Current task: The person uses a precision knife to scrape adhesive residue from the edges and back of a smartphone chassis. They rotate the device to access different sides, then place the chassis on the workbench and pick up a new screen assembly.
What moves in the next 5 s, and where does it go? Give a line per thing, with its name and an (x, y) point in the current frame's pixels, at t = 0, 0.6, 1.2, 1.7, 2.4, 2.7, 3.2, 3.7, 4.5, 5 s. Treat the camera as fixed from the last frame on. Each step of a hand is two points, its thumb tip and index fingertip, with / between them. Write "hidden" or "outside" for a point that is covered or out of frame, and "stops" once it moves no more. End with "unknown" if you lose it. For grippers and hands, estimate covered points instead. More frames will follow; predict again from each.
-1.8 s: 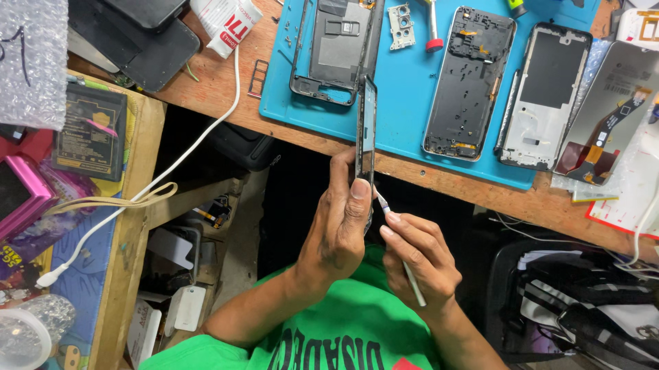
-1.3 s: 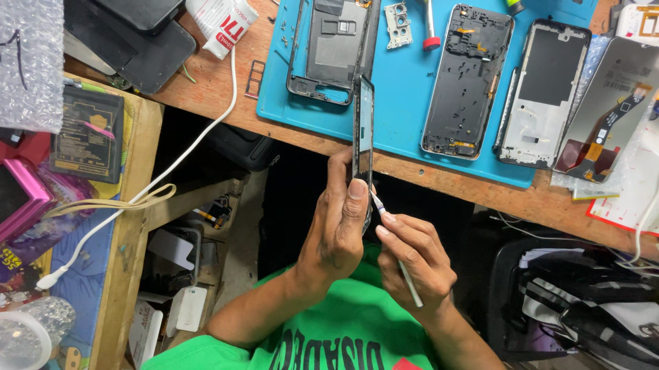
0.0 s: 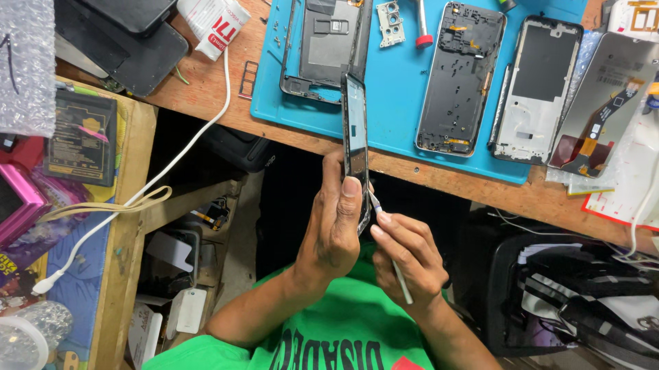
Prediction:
black and silver smartphone chassis: (356, 154) (359, 153) (357, 154) (366, 166) stops
silver precision knife: (390, 249) (391, 229) (391, 236) (395, 238) (396, 236) (408, 235) (402, 238) (402, 240) (398, 228) (397, 232)
left hand: (351, 179)/(362, 158) (351, 179)/(364, 159) (350, 180)/(362, 163) (359, 192)/(371, 165) (353, 189)/(371, 169) (349, 190)/(370, 176) (349, 188)/(370, 169) (348, 187)/(370, 166) (355, 191)/(367, 165) (357, 190)/(368, 163)
right hand: (380, 236)/(377, 223) (380, 219)/(378, 207) (379, 221)/(376, 210) (383, 226)/(381, 216) (382, 223)/(383, 213) (395, 219)/(398, 211) (390, 225)/(389, 217) (392, 225)/(387, 216) (389, 218)/(384, 208) (389, 217)/(384, 205)

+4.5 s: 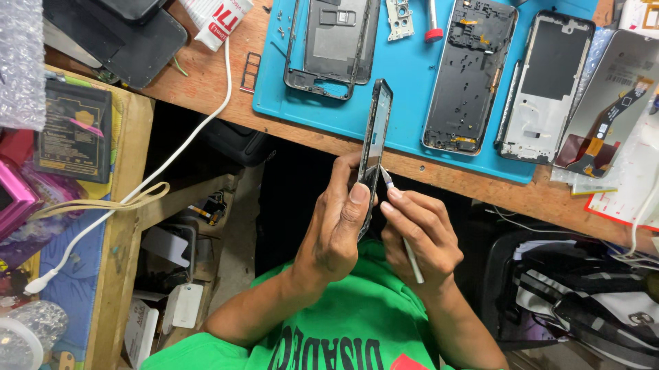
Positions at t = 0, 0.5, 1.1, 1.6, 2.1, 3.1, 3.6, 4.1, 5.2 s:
black and silver smartphone chassis: (375, 160) (374, 162) (375, 163) (372, 162) (373, 163) (373, 164) (371, 162) (375, 167) (370, 190)
silver precision knife: (402, 225) (401, 229) (401, 215) (399, 216) (400, 209) (399, 204) (396, 227) (466, 229) (461, 193)
left hand: (360, 188)/(371, 160) (362, 187)/(372, 159) (363, 189)/(375, 162) (363, 189)/(372, 154) (364, 190)/(375, 160) (362, 191)/(374, 160) (358, 190)/(371, 159) (360, 203)/(376, 167) (333, 222)/(384, 183)
right hand: (392, 215)/(388, 205) (392, 213)/(388, 202) (387, 203)/(386, 191) (385, 204)/(384, 192) (387, 199)/(387, 187) (387, 196)/(386, 183) (386, 216)/(384, 203) (448, 207)/(463, 191) (443, 217)/(446, 182)

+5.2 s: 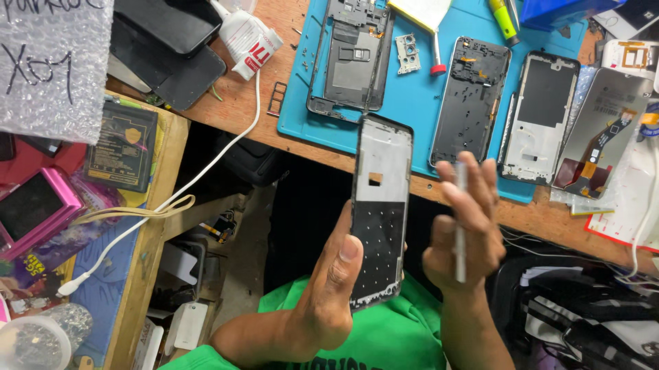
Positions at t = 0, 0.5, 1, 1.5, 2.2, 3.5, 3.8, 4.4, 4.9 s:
silver precision knife: (460, 214) (439, 262) (448, 227) (424, 237) (423, 235) (420, 231) (418, 223) (418, 224) (413, 214)
left hand: (348, 235)/(392, 203) (347, 228)/(386, 200) (362, 233)/(384, 219) (375, 236)/(382, 202) (382, 238)/(383, 202) stops
right hand: (444, 234)/(446, 204) (415, 266)/(421, 235) (443, 236)/(443, 200) (416, 230)/(417, 208) (418, 226)/(415, 205) (417, 220)/(416, 198) (416, 214)/(416, 192) (414, 214)/(415, 192) (410, 209)/(412, 188)

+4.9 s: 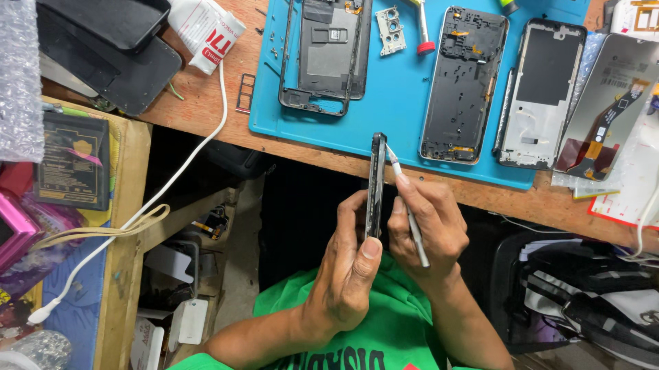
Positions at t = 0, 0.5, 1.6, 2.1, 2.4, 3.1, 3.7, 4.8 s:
black and silver smartphone chassis: (375, 206) (373, 205) (370, 205) (367, 241) (369, 269) (371, 273) (305, 282) (327, 293)
silver precision knife: (407, 206) (408, 208) (402, 216) (477, 210) (532, 180) (467, 201) (398, 221) (435, 240)
left hand: (372, 242)/(374, 195) (369, 239)/(377, 196) (352, 238)/(376, 195) (330, 275)/(375, 245) (312, 288)/(383, 287) (293, 266)/(393, 266) (380, 317)/(317, 213) (397, 339)/(348, 207)
right hand: (403, 198)/(404, 178) (405, 199)/(403, 179) (388, 204)/(390, 187) (407, 228)/(447, 189) (489, 168)/(500, 148) (454, 221)/(445, 202) (387, 239)/(385, 224) (422, 250)/(416, 217)

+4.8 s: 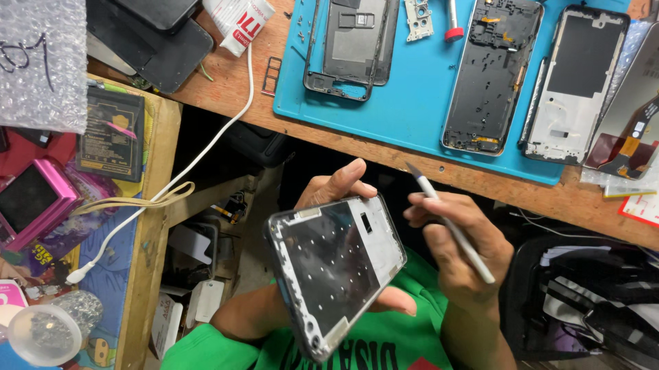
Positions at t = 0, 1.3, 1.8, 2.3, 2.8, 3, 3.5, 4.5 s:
black and silver smartphone chassis: (340, 264) (391, 288) (397, 293) (381, 287) (370, 199) (379, 186) (376, 183) (378, 179)
silver precision knife: (450, 223) (435, 215) (434, 217) (429, 220) (482, 226) (463, 214) (448, 217) (444, 212)
left hand: (407, 316)/(364, 180) (421, 313)/(412, 225) (424, 315)/(413, 231) (415, 306)/(397, 208) (415, 225)/(377, 125) (422, 213)/(391, 110) (413, 214)/(394, 112) (415, 211)/(395, 106)
right hand: (437, 232)/(432, 200) (400, 214)/(417, 197) (399, 213)/(416, 199) (399, 225)/(413, 201) (466, 223)/(465, 191) (445, 199)/(454, 185) (427, 200)/(443, 197) (424, 197)/(440, 197)

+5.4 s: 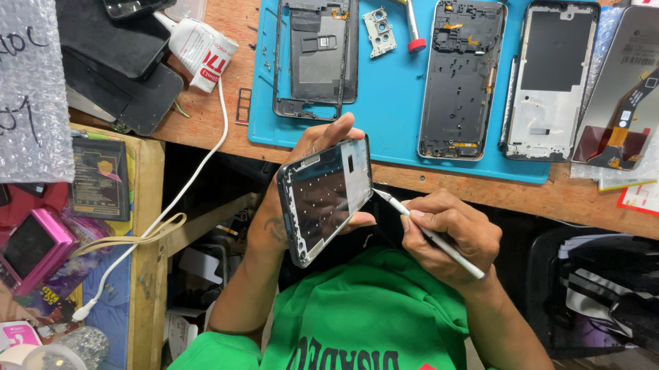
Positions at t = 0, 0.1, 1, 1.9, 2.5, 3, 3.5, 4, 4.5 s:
black and silver smartphone chassis: (327, 195) (328, 195) (328, 196) (317, 224) (309, 196) (318, 155) (358, 147) (363, 147) (363, 150)
silver precision knife: (428, 232) (427, 234) (416, 233) (454, 224) (456, 243) (441, 231) (439, 260) (427, 267) (419, 250)
left hand: (375, 227)/(352, 120) (377, 227)/(351, 120) (377, 224)/(353, 122) (376, 254)/(339, 149) (367, 226)/(322, 134) (339, 173)/(330, 115) (374, 157)/(375, 132) (373, 160)/(382, 127) (372, 162)/(381, 131)
right hand: (405, 214)/(420, 218) (403, 215)/(418, 218) (396, 217)/(412, 219) (423, 219)/(427, 205) (459, 249)/(432, 202) (426, 224)/(429, 202) (424, 248)/(434, 237) (410, 249)/(419, 244) (401, 235)/(413, 231)

